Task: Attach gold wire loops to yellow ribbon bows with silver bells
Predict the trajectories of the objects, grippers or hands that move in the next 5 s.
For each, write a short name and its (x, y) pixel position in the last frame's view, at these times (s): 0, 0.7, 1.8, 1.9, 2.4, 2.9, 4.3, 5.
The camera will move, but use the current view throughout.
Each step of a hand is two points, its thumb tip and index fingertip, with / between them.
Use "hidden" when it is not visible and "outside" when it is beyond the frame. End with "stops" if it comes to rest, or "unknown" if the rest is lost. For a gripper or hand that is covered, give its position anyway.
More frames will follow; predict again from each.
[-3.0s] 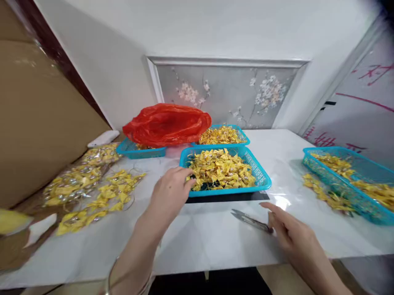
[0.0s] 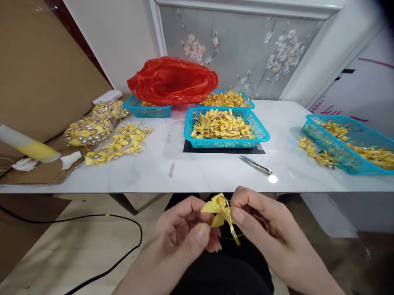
yellow ribbon bow with silver bell and gold loop: (219, 210) (212, 208) (216, 210) (223, 221) (221, 223) (213, 216) (214, 220) (187, 196)
needle with yellow thread: hidden hidden hidden hidden hidden hidden (230, 223) (203, 200)
left hand: (212, 223)/(215, 225) (214, 209)/(216, 218) (206, 213)/(209, 205) (200, 206)/(207, 192) (225, 229)/(215, 204) (215, 225)/(213, 214) (215, 226)/(215, 215) (191, 205)/(187, 187)
right hand: (232, 207)/(238, 229) (226, 208)/(230, 226) (234, 203)/(223, 212) (237, 203)/(226, 212) (233, 204)/(218, 209) (224, 214)/(221, 223) (232, 208)/(220, 210) (222, 198)/(205, 203)

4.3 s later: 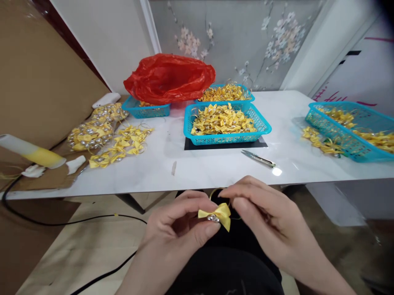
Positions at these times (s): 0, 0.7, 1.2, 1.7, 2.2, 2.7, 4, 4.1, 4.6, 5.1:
yellow ribbon bow with silver bell and gold loop: (217, 216) (189, 193) (193, 191) (204, 203) (213, 216) (211, 223) (213, 224) (214, 223) (215, 214) (211, 213)
needle with yellow thread: (233, 217) (204, 196) hidden hidden hidden hidden hidden hidden hidden hidden
left hand: (218, 221)/(218, 211) (193, 202)/(188, 184) (197, 203)/(190, 182) (202, 211)/(193, 195) (214, 224)/(212, 210) (212, 229)/(215, 220) (215, 234)/(218, 214) (215, 238)/(214, 215) (205, 210)/(220, 220) (201, 205)/(216, 212)
right hand: (234, 202)/(222, 205) (223, 194)/(207, 199) (215, 194)/(201, 195) (225, 197)/(208, 204) (216, 208)/(211, 216) (217, 213)/(208, 220) (215, 215)/(219, 224) (216, 215)/(219, 224) (217, 217)/(216, 229) (216, 216)/(206, 219)

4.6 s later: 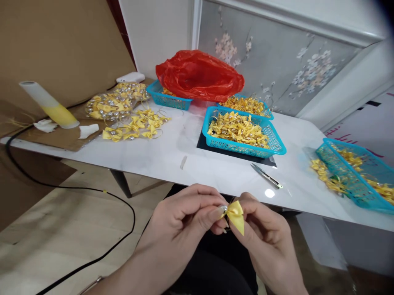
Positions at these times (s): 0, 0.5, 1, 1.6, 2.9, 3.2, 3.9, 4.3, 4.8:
yellow ribbon bow with silver bell and gold loop: (232, 213) (228, 211) (229, 215) (226, 216) (190, 177) (210, 199) (218, 203) (219, 198) (218, 197)
needle with yellow thread: hidden hidden hidden hidden hidden hidden (231, 215) (222, 219) (222, 216)
left hand: (224, 206)/(241, 219) (220, 201)/(238, 210) (225, 222)/(243, 211) (225, 219)/(234, 212) (193, 182)/(194, 182) (208, 202)/(208, 176) (212, 198)/(210, 194) (209, 193)/(206, 191) (209, 195)/(208, 192)
right hand: (231, 217)/(230, 228) (230, 216)/(220, 216) (231, 213)/(224, 219) (229, 210)/(226, 214) unknown

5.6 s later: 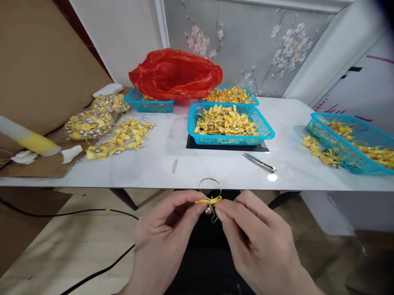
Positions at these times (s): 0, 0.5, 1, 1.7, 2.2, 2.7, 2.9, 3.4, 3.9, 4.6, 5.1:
yellow ribbon bow with silver bell and gold loop: (209, 202) (212, 206) (213, 203) (217, 224) (218, 241) (225, 238) (226, 237) (218, 228) (219, 225) (188, 279) (214, 227)
needle with yellow thread: (215, 218) (214, 221) (216, 219) (215, 217) (243, 194) (256, 206) (254, 207) (248, 209) (241, 211) (244, 193) hidden
left hand: (201, 204)/(204, 199) (201, 207)/(212, 212) (203, 206)/(212, 206) (205, 213)/(219, 219) (211, 226)/(215, 234) (210, 228)/(222, 245) (208, 237)/(229, 240) (225, 238)/(224, 223) (226, 232)/(220, 225) (191, 264)/(183, 268) (211, 208)/(214, 229)
right hand: (225, 211)/(214, 212) (225, 207)/(213, 214) (226, 208)/(218, 202) (203, 206)/(214, 217) (285, 141)/(290, 154) (281, 187)/(278, 183) (239, 234)/(231, 238) (228, 221)/(229, 238) (247, 203)/(232, 205) (287, 142)/(275, 134) (224, 228)/(220, 231)

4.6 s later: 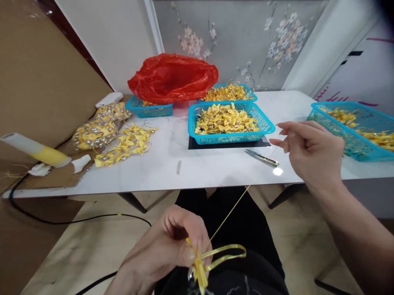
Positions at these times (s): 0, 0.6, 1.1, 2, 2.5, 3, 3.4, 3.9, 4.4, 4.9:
yellow ribbon bow with silver bell and gold loop: (198, 270) (220, 222) (223, 202) (205, 166) (205, 166) (204, 165) (199, 157) (195, 157) (197, 164) (194, 172)
needle with yellow thread: (247, 188) hidden hidden hidden hidden (185, 159) hidden hidden hidden hidden
left hand: (200, 256)/(193, 261) (216, 205)/(220, 224) (214, 210)/(223, 198) (199, 168)/(206, 170) unknown
right hand: (287, 135)/(273, 128) (229, 222)/(225, 225) (237, 210)/(229, 222) unknown

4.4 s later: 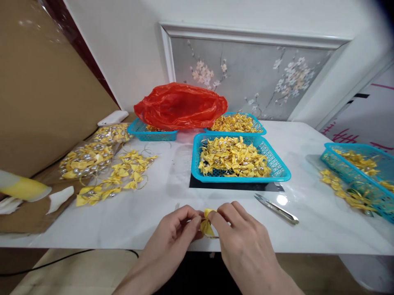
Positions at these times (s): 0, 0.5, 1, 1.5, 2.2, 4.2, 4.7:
yellow ribbon bow with silver bell and gold loop: (207, 223) (203, 234) (207, 235) (215, 225) (208, 224) (207, 213) (226, 224)
metal thread snips: (277, 209) (277, 209) (277, 209) (277, 209) (277, 209) (277, 209) (277, 201)
left hand: (207, 215)/(205, 229) (207, 218)/(213, 228) (206, 223)/(211, 233) (212, 223)/(210, 235) (194, 212)/(188, 230) (206, 213)/(200, 211) (222, 227)/(228, 228)
right hand: (224, 220)/(209, 224) (216, 220)/(202, 219) (213, 223)/(205, 231) (217, 201)/(217, 208) (259, 185)/(259, 191) unknown

